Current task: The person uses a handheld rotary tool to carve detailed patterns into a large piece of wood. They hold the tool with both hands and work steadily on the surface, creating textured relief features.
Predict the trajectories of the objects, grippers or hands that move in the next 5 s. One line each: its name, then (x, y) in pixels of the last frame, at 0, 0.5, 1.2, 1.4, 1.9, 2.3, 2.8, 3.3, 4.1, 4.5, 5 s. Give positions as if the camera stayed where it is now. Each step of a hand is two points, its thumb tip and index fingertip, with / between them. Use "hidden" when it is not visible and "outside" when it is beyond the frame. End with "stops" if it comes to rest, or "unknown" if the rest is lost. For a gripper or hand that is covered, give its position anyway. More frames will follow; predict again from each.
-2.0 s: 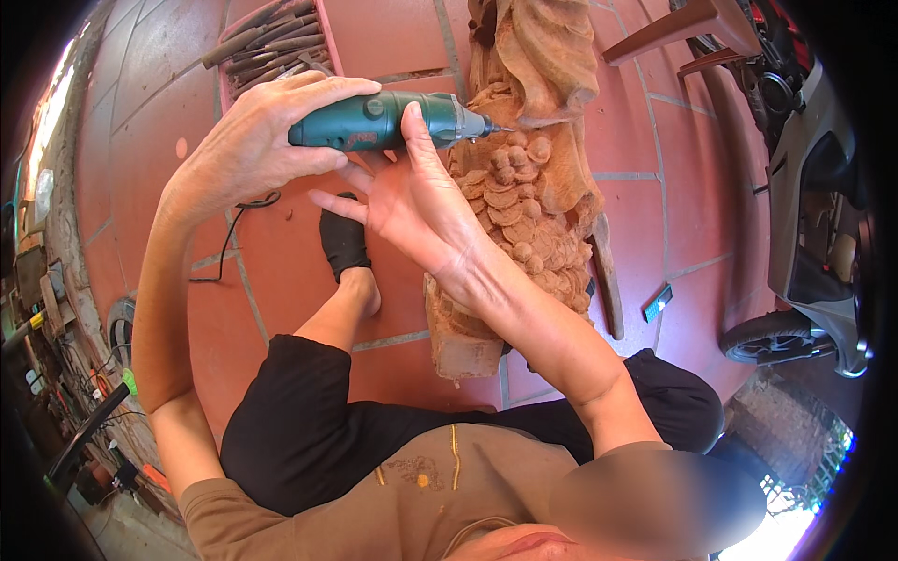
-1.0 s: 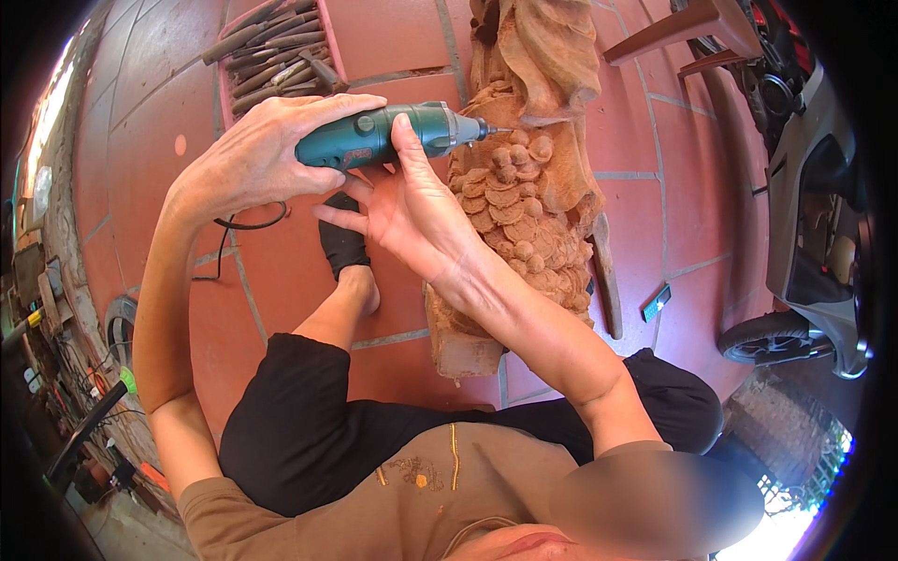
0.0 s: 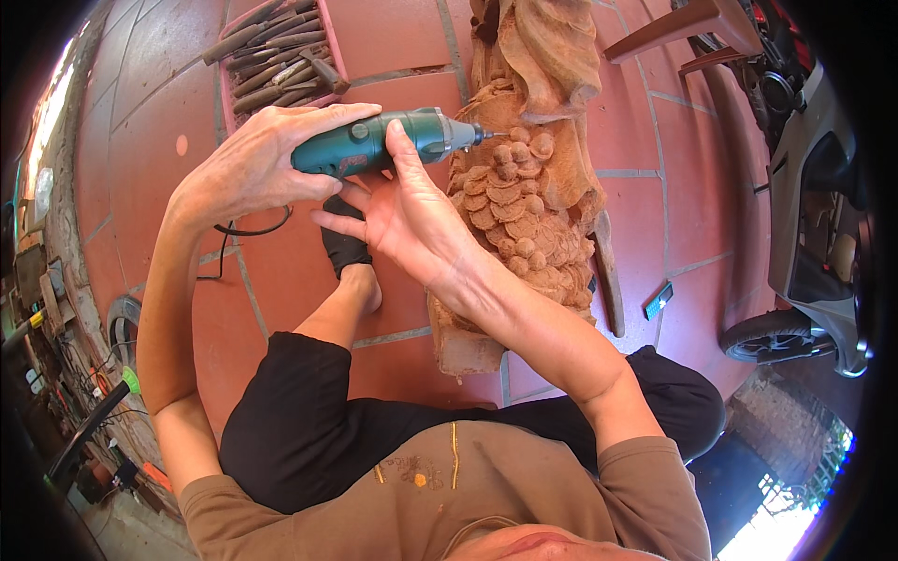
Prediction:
green rotary carving tool: (382, 142) (380, 143) (385, 132) (381, 137) (381, 129) (391, 114) (408, 100) (413, 91) (398, 96) (433, 85) (477, 73)
left hand: (322, 191)/(373, 105) (321, 189)/(373, 106) (325, 180)/(378, 93) (322, 185)/(373, 99) (317, 177)/(375, 92) (322, 153)/(385, 75) (336, 129)/(412, 61) (318, 109)/(398, 51) (328, 113)/(402, 51) (353, 100)/(438, 47) (439, 109)/(516, 66)
right hand: (402, 120)/(347, 131) (401, 122)/(345, 131) (407, 110)/(349, 121) (404, 116)/(346, 126) (408, 109)/(347, 113) (424, 95)/(357, 94) (446, 85)/(374, 77) (458, 79)/(377, 63) (448, 82)/(359, 71) (484, 75)/(387, 56) (512, 68)/(415, 38)

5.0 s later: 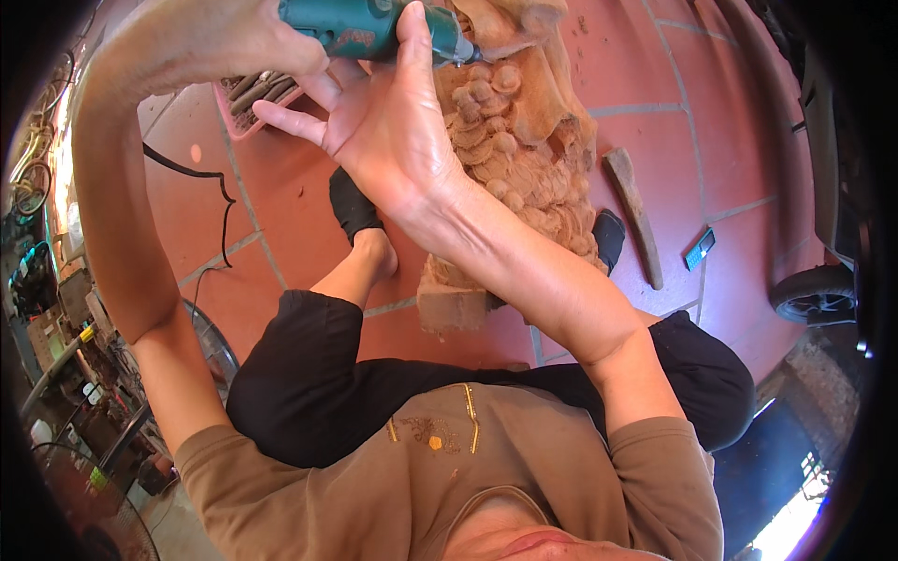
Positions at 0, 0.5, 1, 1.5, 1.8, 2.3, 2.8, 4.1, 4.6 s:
green rotary carving tool: (373, 25) (392, 27) (406, 48) (403, 46) (403, 57) (395, 67) (397, 65) (409, 70) (395, 78)
left hand: (321, 74)/(407, 4) (335, 76)/(410, 7) (367, 109)/(423, 33) (333, 93)/(415, 3) (338, 111)/(422, 12) (332, 111)/(387, 32) (331, 111)/(397, 27) (339, 111)/(412, 24) (331, 127)/(402, 25)
right hand: (415, 8)/(322, 15) (439, 7)/outside (460, 24)/(341, 14) (454, 22)/(337, 21) (453, 29)/(342, 22) (441, 37)/(334, 35) (442, 35)/(337, 34) (458, 40)/(354, 36) (446, 44)/(340, 44)

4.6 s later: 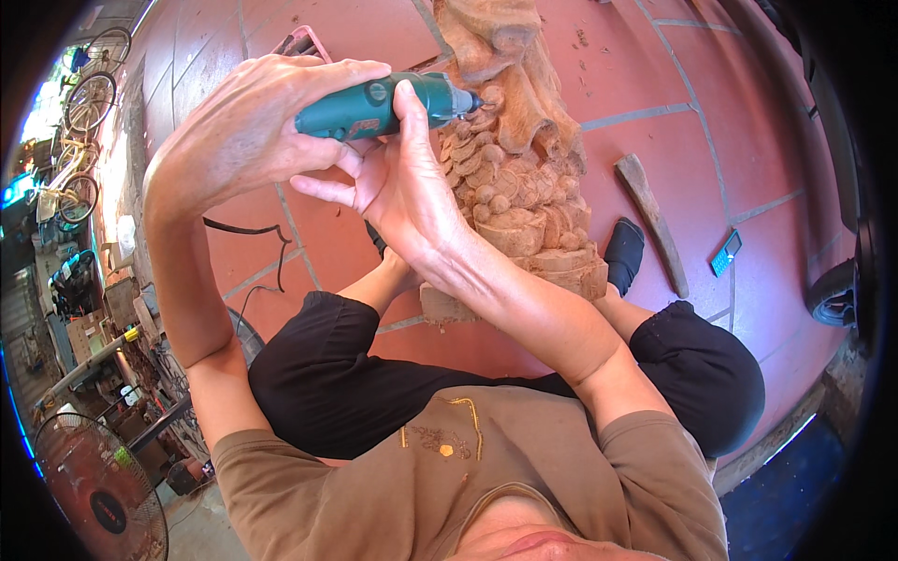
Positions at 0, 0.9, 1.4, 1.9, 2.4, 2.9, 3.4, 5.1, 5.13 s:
green rotary carving tool: (382, 108) (373, 112) (375, 109) (379, 109) (373, 115) (380, 109) (405, 82) (424, 104) (424, 105)
left hand: (337, 149)/(380, 67) (319, 151)/(370, 72) (336, 158)/(369, 76) (333, 153)/(370, 75) (324, 159)/(376, 73) (340, 154)/(380, 73) (352, 111)/(396, 47) (374, 130)/(417, 75) (376, 130)/(416, 75)
right hand: (413, 77)/(342, 86) (404, 83)/(332, 96) (405, 79)/(333, 89) (409, 79)/(338, 89) (404, 85)/(332, 98) (412, 80)/(340, 85) (439, 55)/(359, 60) (461, 76)/(380, 76) (461, 78)/(381, 77)

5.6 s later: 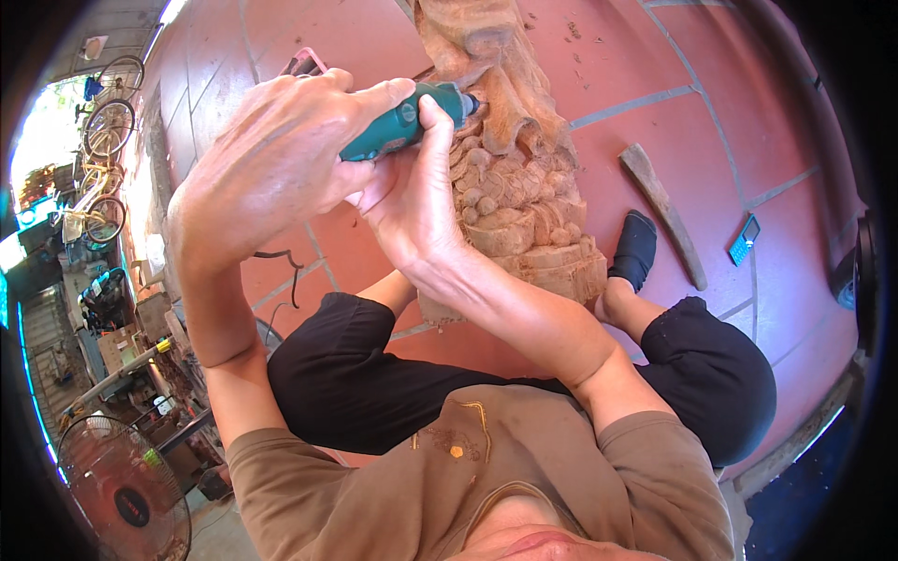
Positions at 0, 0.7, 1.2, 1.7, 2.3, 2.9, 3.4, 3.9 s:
green rotary carving tool: (406, 122) (409, 142) (403, 157) (381, 172) (385, 164) (373, 167) (368, 172) (364, 178)
left hand: (358, 148)/(386, 101) (362, 187)/(393, 108) (360, 197)/(399, 116) (331, 220)/(365, 136) (334, 207)/(369, 133) (326, 211)/(360, 133) (325, 218)/(354, 139) (316, 226)/(349, 148)
right hand: (437, 95)/(366, 100) (430, 109)/(366, 119) (418, 127)/(372, 134) (394, 140)/(342, 150) (398, 134)/(345, 145) (388, 133)/(336, 147) (380, 142)/(337, 156) (375, 150)/(330, 164)

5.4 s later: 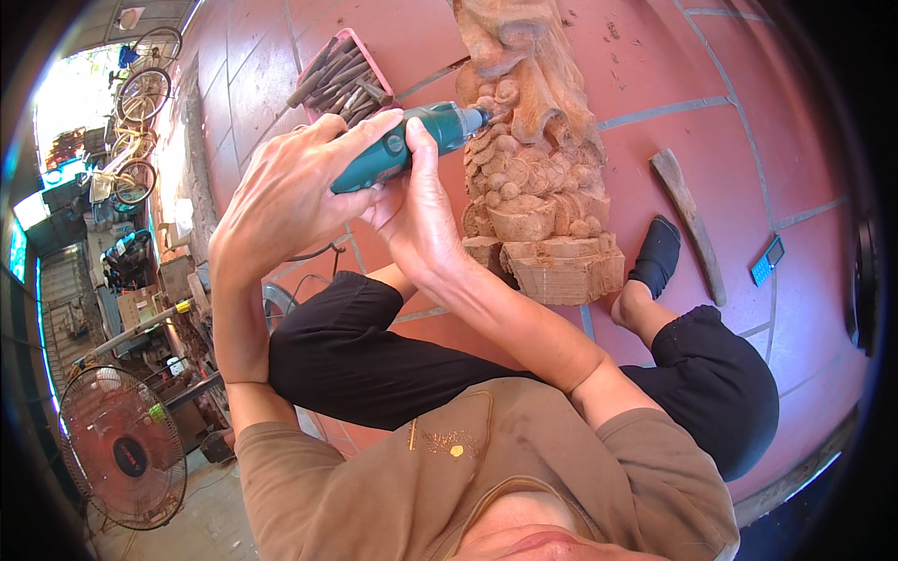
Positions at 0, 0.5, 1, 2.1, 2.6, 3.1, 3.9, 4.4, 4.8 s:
green rotary carving tool: (403, 144) (406, 143) (397, 149) (383, 157) (369, 160) (376, 186) (386, 185) (386, 184) (393, 182)
left hand: (356, 183)/(390, 112) (360, 181)/(394, 110) (351, 187)/(387, 115) (341, 195)/(371, 126) (346, 211)/(349, 134) (353, 231)/(351, 170) (369, 227)/(365, 169) stops
right hand: (420, 121)/(370, 128) (423, 119)/(375, 127) (415, 126)/(367, 133) (400, 133)/(353, 147) (376, 137)/(343, 158) (373, 175)/(363, 183) (386, 171)/(372, 179) (385, 169)/(372, 180) (391, 169)/(380, 177)

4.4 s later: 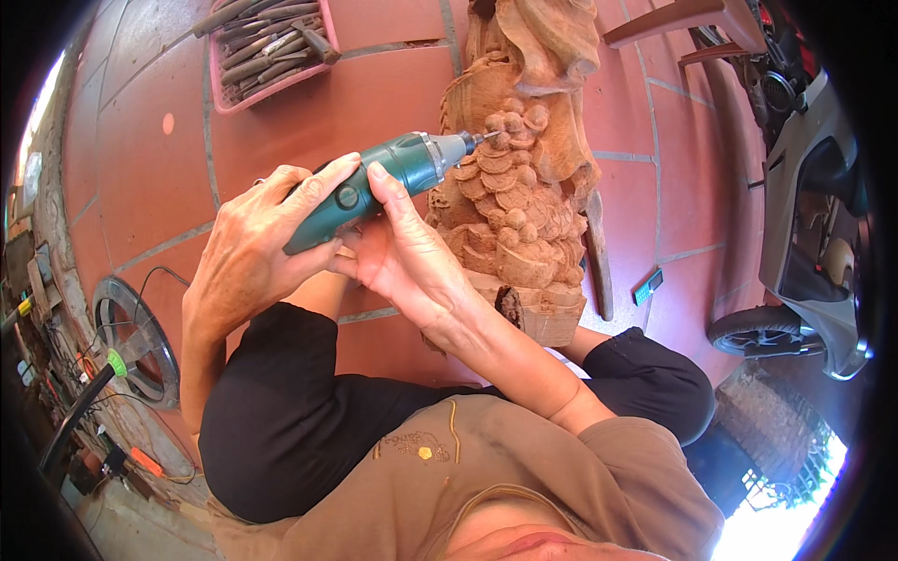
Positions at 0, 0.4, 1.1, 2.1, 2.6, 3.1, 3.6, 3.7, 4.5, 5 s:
left hand: (326, 238)/(357, 153) (323, 235)/(353, 154) (329, 239)/(357, 156) (327, 239)/(354, 159) (323, 243)/(351, 163) (324, 239)/(350, 164) (329, 244)/(352, 163) (331, 247)/(352, 163) (322, 252)/(350, 171) (343, 261)/(361, 167)

